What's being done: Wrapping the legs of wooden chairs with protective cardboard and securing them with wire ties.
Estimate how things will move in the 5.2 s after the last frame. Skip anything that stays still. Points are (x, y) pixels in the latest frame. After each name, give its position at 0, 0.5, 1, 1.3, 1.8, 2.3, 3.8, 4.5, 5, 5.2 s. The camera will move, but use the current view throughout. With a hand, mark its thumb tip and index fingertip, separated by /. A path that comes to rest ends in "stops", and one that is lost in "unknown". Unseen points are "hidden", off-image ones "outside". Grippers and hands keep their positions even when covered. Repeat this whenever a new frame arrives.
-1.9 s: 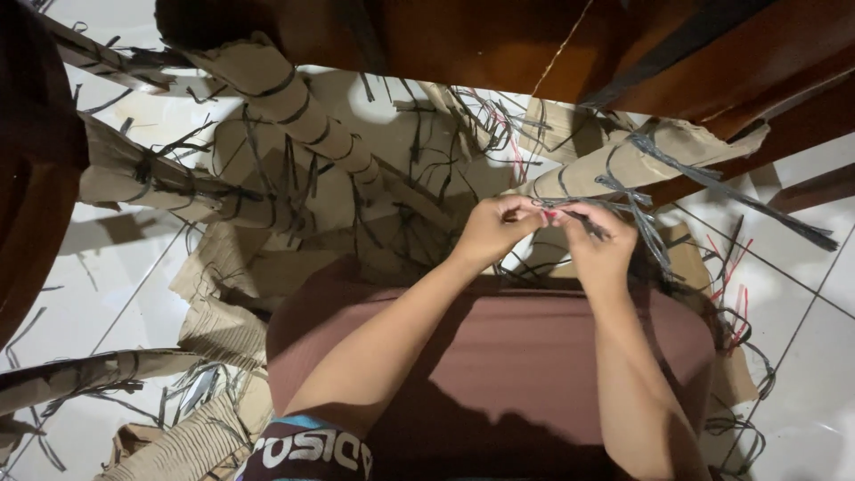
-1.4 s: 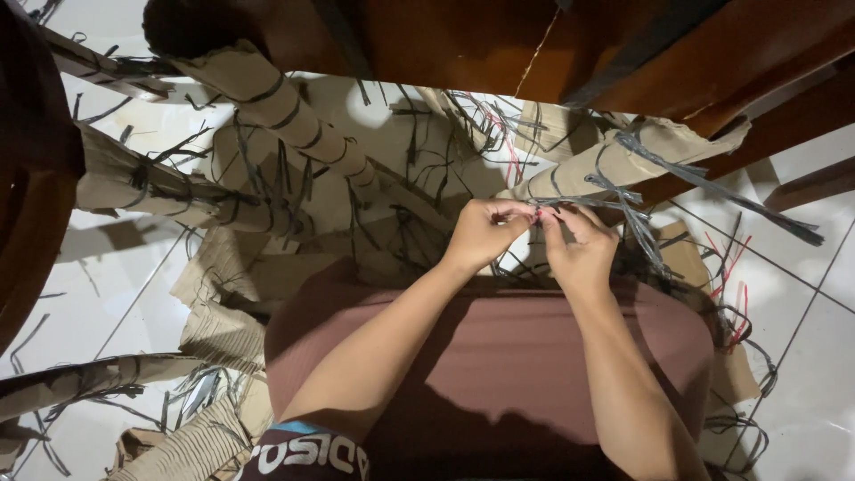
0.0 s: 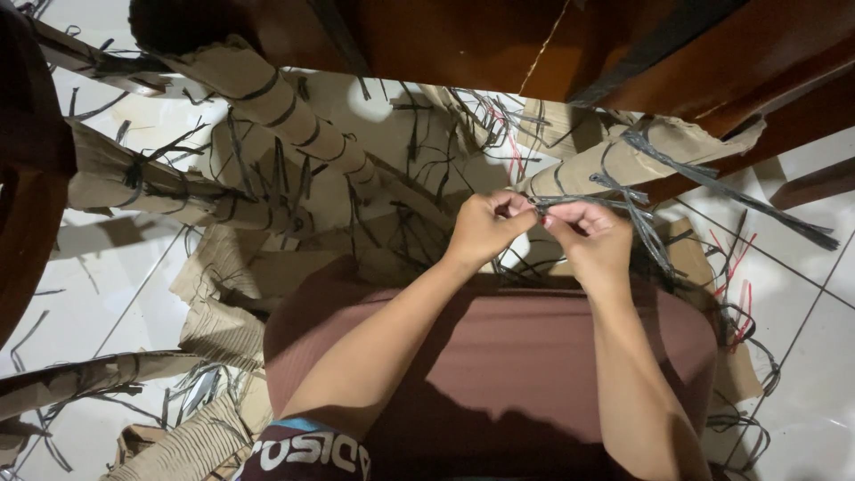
black plastic tie: hidden hidden hidden hidden hidden hidden (493, 222) (516, 200) (502, 181) (503, 195)
left hand: (539, 215)/(533, 207) (523, 201)/(522, 195) (418, 180)/(436, 182) (423, 184)/(439, 201) (430, 191)/(447, 204) (438, 192)/(452, 199) (475, 172)/(481, 159) (500, 198)/(502, 190) (498, 170)/(503, 168) (498, 163)/(505, 162)
right hand: (545, 220)/(551, 206) (570, 211)/(591, 224) (542, 271)/(538, 260) (488, 262)/(495, 259) (423, 271)/(445, 251) (437, 254)/(452, 249) (516, 225)/(501, 208) (520, 242)/(499, 206) (528, 248)/(517, 220) (535, 236)/(527, 221)

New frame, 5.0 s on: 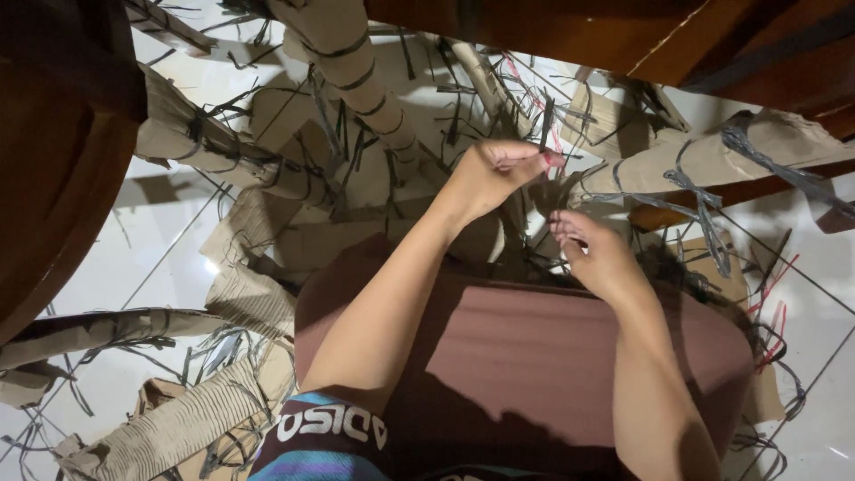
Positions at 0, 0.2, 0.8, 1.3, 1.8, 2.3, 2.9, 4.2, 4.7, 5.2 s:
black plastic tie: (553, 174) (553, 188) (584, 207) (566, 205) (572, 199) (571, 204) (578, 210) (572, 219) stops
left hand: (557, 160)/(561, 159) (559, 153)/(565, 153) (565, 184)/(574, 193) (523, 206)/(541, 199) (562, 184)/(575, 150) (546, 195)/(556, 191) (574, 237)/(574, 241) (570, 233)/(573, 231) (563, 238)/(564, 232) (565, 221)/(556, 231)
right hand: (568, 244)/(559, 216) (578, 233)/(571, 218) (613, 230)/(608, 224) (693, 223)/(690, 224) (624, 186)/(611, 201) (595, 202)/(586, 212) (586, 228)/(582, 213) (571, 229)/(576, 215) (568, 222)/(572, 217) (579, 213)/(572, 218)

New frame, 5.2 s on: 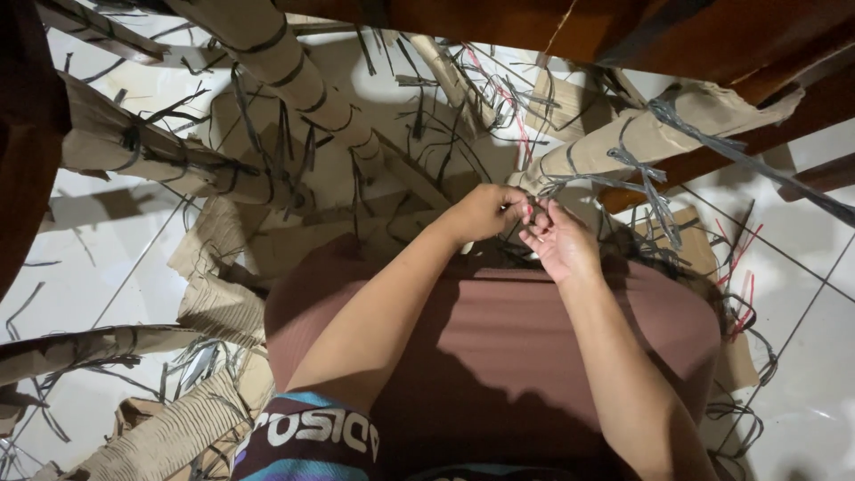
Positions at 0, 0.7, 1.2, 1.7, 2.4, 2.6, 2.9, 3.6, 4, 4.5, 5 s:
left hand: (533, 210)/(525, 219) (513, 182)/(514, 201) (484, 142)/(488, 159) (523, 185)/(517, 195) (540, 196)/(536, 189) (536, 197)/(534, 188) (538, 197)/(535, 188) (539, 205)/(535, 190) (536, 200)/(532, 192) (541, 200)/(523, 199) (527, 203)/(523, 197)
right hand: (547, 200)/(540, 206) (578, 208)/(577, 212) (563, 215)/(558, 219) (582, 199)/(579, 209) (543, 209)/(540, 204) (540, 212)/(542, 204) (540, 216)/(538, 208) (543, 200)/(541, 204) (536, 207)/(537, 202) (544, 204)/(541, 199) (543, 199)/(556, 196)

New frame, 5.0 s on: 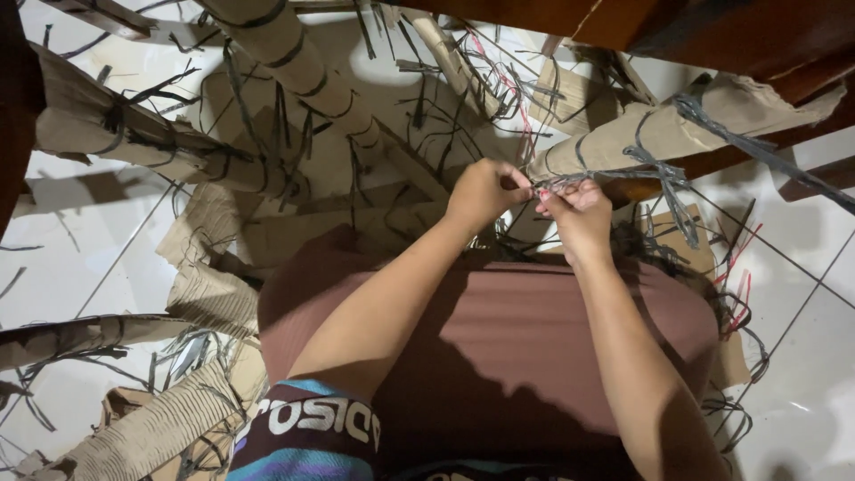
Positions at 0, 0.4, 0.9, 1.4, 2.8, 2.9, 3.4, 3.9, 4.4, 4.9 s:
black plastic tie: hidden hidden hidden hidden (505, 216) (498, 218) (483, 222) (465, 239) (473, 213) (507, 213)
left hand: (530, 196)/(527, 190) (529, 194)/(531, 193) (515, 187)/(514, 178) (505, 196)/(501, 206) (518, 346)/(519, 325) (517, 347)/(519, 326) (482, 341)/(490, 322) (507, 349)/(518, 326) (516, 295)/(522, 284) (490, 225)/(475, 239)
right hand: (546, 192)/(559, 189) (544, 193)/(557, 189) (551, 195)/(551, 194) (577, 187)/(580, 211) (518, 219)/(514, 212) (503, 223)/(496, 216) (482, 214)/(476, 221) (463, 249)/(471, 246) (483, 213)/(489, 202) (516, 230)/(519, 206)

